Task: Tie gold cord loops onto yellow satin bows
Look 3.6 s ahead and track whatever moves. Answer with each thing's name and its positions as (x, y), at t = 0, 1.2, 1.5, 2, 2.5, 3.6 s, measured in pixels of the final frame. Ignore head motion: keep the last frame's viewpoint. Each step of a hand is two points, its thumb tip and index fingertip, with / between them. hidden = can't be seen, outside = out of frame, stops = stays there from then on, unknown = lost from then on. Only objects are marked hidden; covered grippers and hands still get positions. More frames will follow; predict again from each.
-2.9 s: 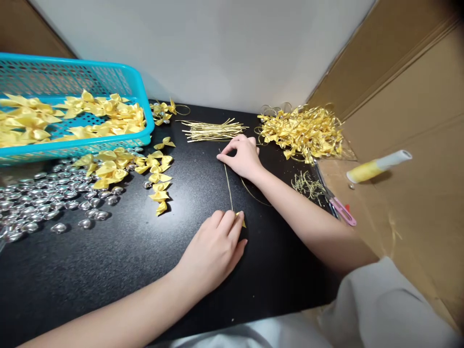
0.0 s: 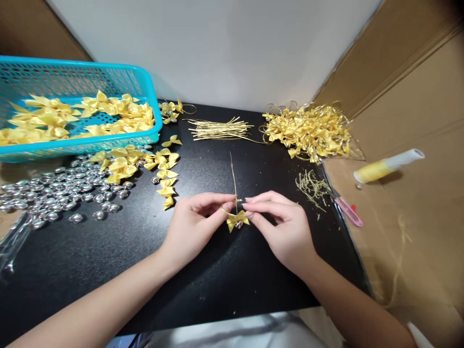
thin gold cord: (241, 201) (247, 212) (247, 215) (245, 217) (240, 225) (240, 230)
left hand: (236, 207)/(237, 201) (239, 214)/(240, 208) (240, 217)/(243, 211) (240, 216)/(243, 210) (237, 212)/(229, 209) (237, 214)/(231, 229)
right hand: (249, 213)/(239, 209) (251, 201)/(257, 205) (250, 202)/(257, 205) (249, 204)/(257, 206) (242, 212)/(247, 209) (245, 213)/(243, 226)

